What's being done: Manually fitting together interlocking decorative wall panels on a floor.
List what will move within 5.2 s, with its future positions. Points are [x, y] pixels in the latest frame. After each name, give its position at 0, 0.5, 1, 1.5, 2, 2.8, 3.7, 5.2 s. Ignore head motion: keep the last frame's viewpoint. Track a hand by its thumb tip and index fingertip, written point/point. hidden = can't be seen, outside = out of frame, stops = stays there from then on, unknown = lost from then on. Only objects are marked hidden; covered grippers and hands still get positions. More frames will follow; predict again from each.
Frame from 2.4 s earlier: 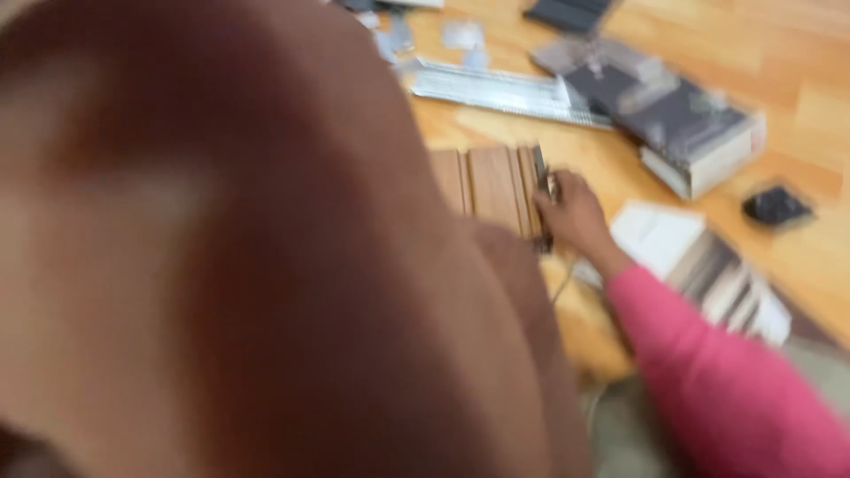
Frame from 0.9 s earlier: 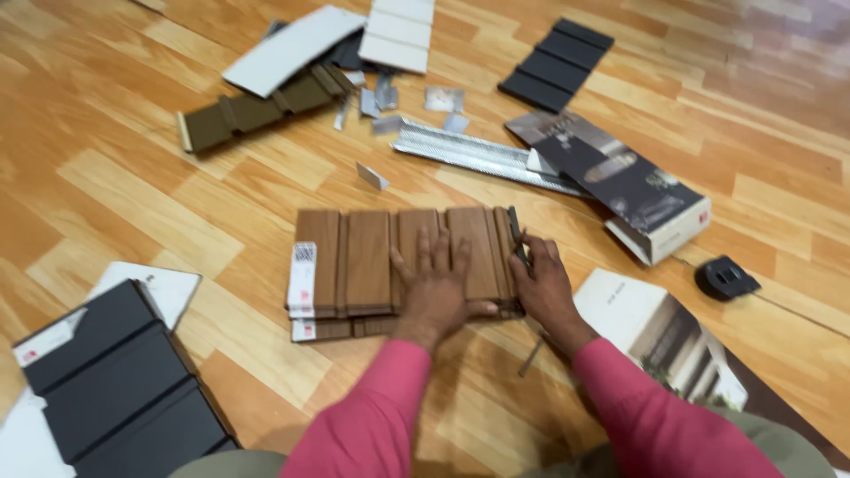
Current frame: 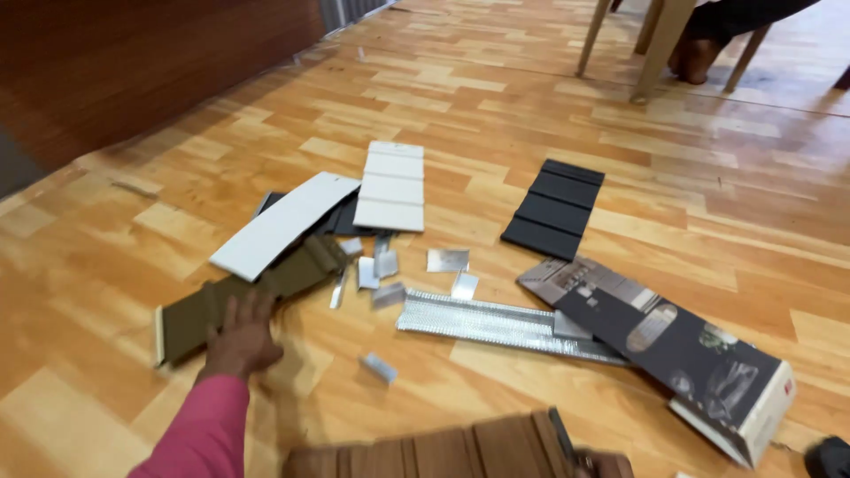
light oak wall panel: [250, 299] [239, 291] [240, 284] [248, 286] [300, 264] outside outside outside
left hand: [279, 353]/[269, 303] [255, 299]/[253, 285] [258, 321]/[260, 316] [279, 306]/[274, 284] [256, 282]/[263, 259] [479, 462]/[509, 433] outside outside

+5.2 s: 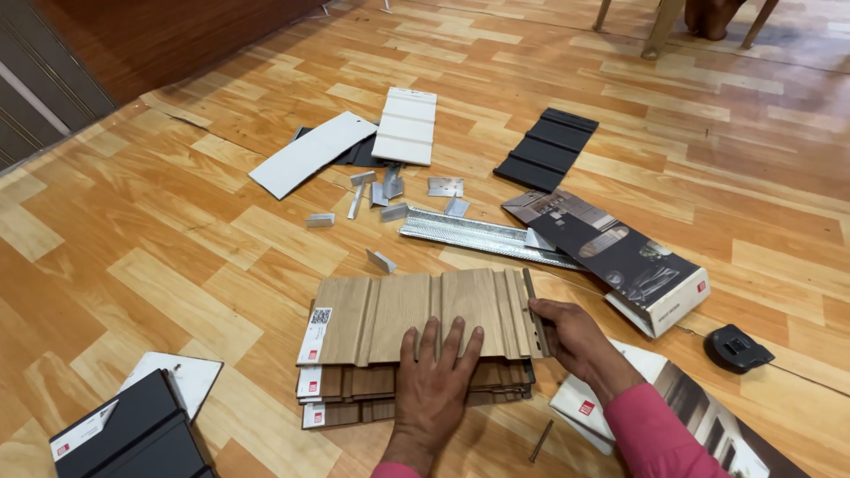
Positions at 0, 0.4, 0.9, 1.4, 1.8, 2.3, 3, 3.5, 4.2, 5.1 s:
light oak wall panel: [422, 319] [423, 330] [422, 335] [420, 335] [421, 333] [421, 334] [422, 338] [415, 337] [414, 343] [421, 343]
left hand: [455, 374]/[476, 327] [460, 383]/[478, 337] [467, 389]/[478, 344] [466, 392]/[478, 346] [467, 395]/[480, 348] [466, 395]/[484, 349] [458, 390]/[483, 343] [456, 388]/[481, 344] [462, 385]/[493, 346] [477, 394]/[506, 356]

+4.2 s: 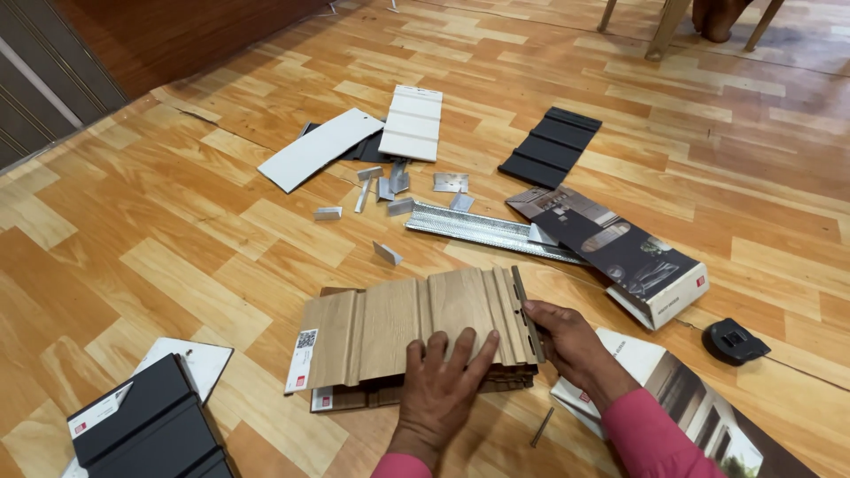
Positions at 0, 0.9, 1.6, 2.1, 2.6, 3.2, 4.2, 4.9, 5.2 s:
charcoal grey wall panel: [150, 428] [150, 428] [150, 428] [150, 428] [150, 428] [150, 428] [150, 428] [150, 428] [157, 455]
left hand: [460, 371]/[492, 333] [474, 379]/[504, 343] [468, 377]/[503, 344] [468, 381]/[501, 342] [469, 377]/[503, 343] [460, 381]/[496, 343] [466, 384]/[503, 351] [368, 314]/[358, 298] [172, 415]/[107, 428]
right hand: [530, 303]/[513, 309] [534, 303]/[519, 312] [534, 303]/[517, 310] [531, 301]/[515, 310] [557, 291]/[521, 311] [555, 290]/[516, 312] [555, 292]/[517, 314] [519, 316]/[523, 313] [521, 315]/[523, 317]

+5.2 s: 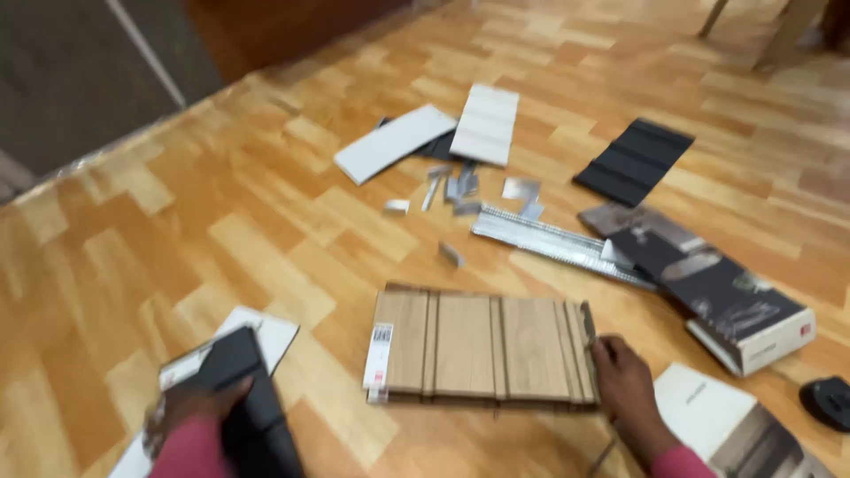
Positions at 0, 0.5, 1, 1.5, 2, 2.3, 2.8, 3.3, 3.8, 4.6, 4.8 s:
light oak wall panel: [478, 347] [476, 356] [482, 342] [480, 357] [487, 378] [487, 378] [487, 378] [487, 378] hidden hidden hidden
dark brown wall panel: hidden hidden [276, 345] [252, 414] [345, 241] [508, 321] [504, 305] [518, 360] [494, 364] [497, 364] [496, 349]
charcoal grey wall panel: [236, 418] [266, 407] [325, 388] [312, 411] [354, 381] [354, 381] [354, 381] [354, 381] [354, 381] [354, 381] [338, 359]
plain white wall panel: [266, 335] [155, 452] [221, 399] stops
left hand: [248, 384]/[196, 386] [232, 363]/[195, 359] [305, 368]/[269, 368] [277, 351]/[242, 355] [301, 205]/[243, 202] [438, 285]/[422, 281] [427, 311]/[415, 307] [447, 360]/[430, 360] [437, 363]/[429, 361] [361, 359]/[309, 368] [303, 340]/[259, 340]
right hand: [593, 343]/[594, 345] [594, 356]/[601, 352] [594, 358]/[598, 354] [592, 367]/[594, 346] [596, 358]/[604, 339] [608, 337]/[596, 326] [593, 342]/[592, 326] [603, 351]/[600, 330] [595, 342]/[580, 341] [588, 350]/[595, 363] [591, 348]/[596, 363]

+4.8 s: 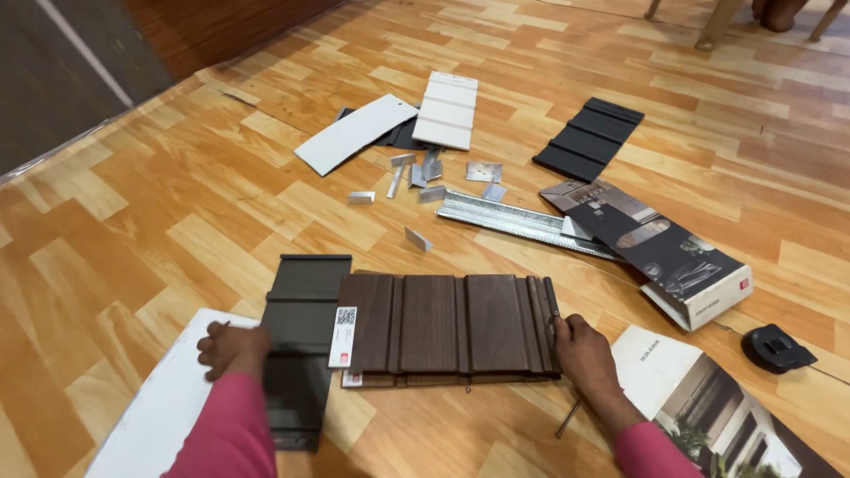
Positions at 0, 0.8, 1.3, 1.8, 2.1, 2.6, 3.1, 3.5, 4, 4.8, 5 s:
dark brown wall panel: [446, 325] [482, 352] [482, 352] [482, 352] [482, 352] [482, 352] hidden hidden hidden hidden hidden
charcoal grey wall panel: [299, 348] [278, 242] [459, 310] [481, 311] [503, 283] [482, 286] [450, 335] [450, 313] [456, 319] [448, 305] [444, 307]
left hand: [269, 332]/[222, 335] [248, 249]/[230, 250] [482, 262]/[464, 257] [478, 330]/[486, 334] [463, 309]/[445, 288] [410, 289]/[418, 262] [390, 289]/[413, 275] [397, 262]/[409, 259] [475, 299]/[466, 268] [497, 324]/[480, 281] [495, 326]/[479, 287]
right hand: [558, 318]/[564, 332] [568, 315]/[568, 326] [574, 315]/[576, 296] [596, 306]/[582, 286] [583, 321]/[597, 298] [589, 307]/[530, 316] [572, 327]/[555, 330] [562, 317]/[569, 319] [570, 312]/[561, 321] [558, 305]/[549, 307] [560, 308]/[554, 315]

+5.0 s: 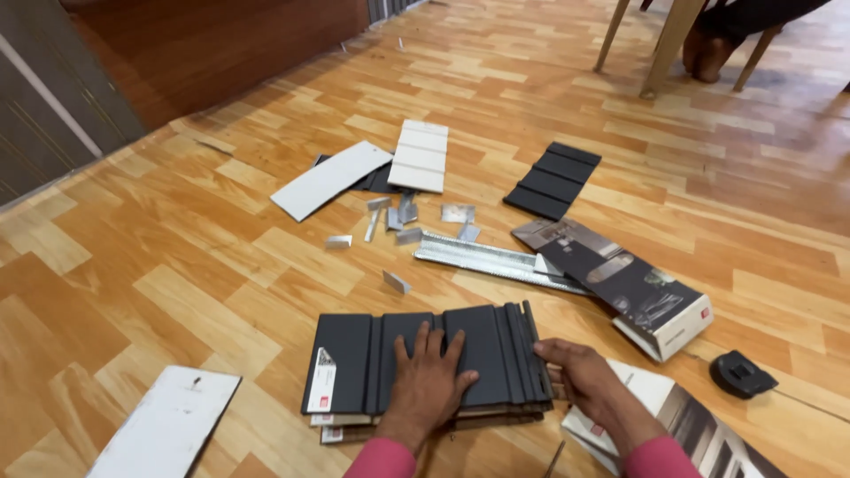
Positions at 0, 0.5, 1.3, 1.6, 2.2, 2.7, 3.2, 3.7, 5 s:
charcoal grey wall panel: [425, 360] [430, 380] [435, 333] [435, 333] [435, 333] [435, 333] [435, 333] [435, 333] hidden
black ribbed wall panel: [552, 181] [552, 181] [514, 223] [504, 227] [456, 248] [495, 317] [461, 383] [520, 310] [459, 407]
left hand: [477, 374]/[459, 334] [491, 378]/[495, 346] [515, 320]/[499, 328] [514, 314]/[499, 324] [511, 290]/[500, 269] [409, 316]/[355, 293] [358, 347]/[328, 353] [382, 320]/[355, 323] [407, 359]/[380, 339]
right hand: [540, 350]/[535, 357] [547, 352]/[556, 357] [530, 233]/[545, 226] [555, 225]/[557, 219] [554, 287]/[541, 261] [586, 321]/[583, 310] [559, 381]/[554, 354] [560, 369]/[553, 348] [557, 388]/[546, 384]

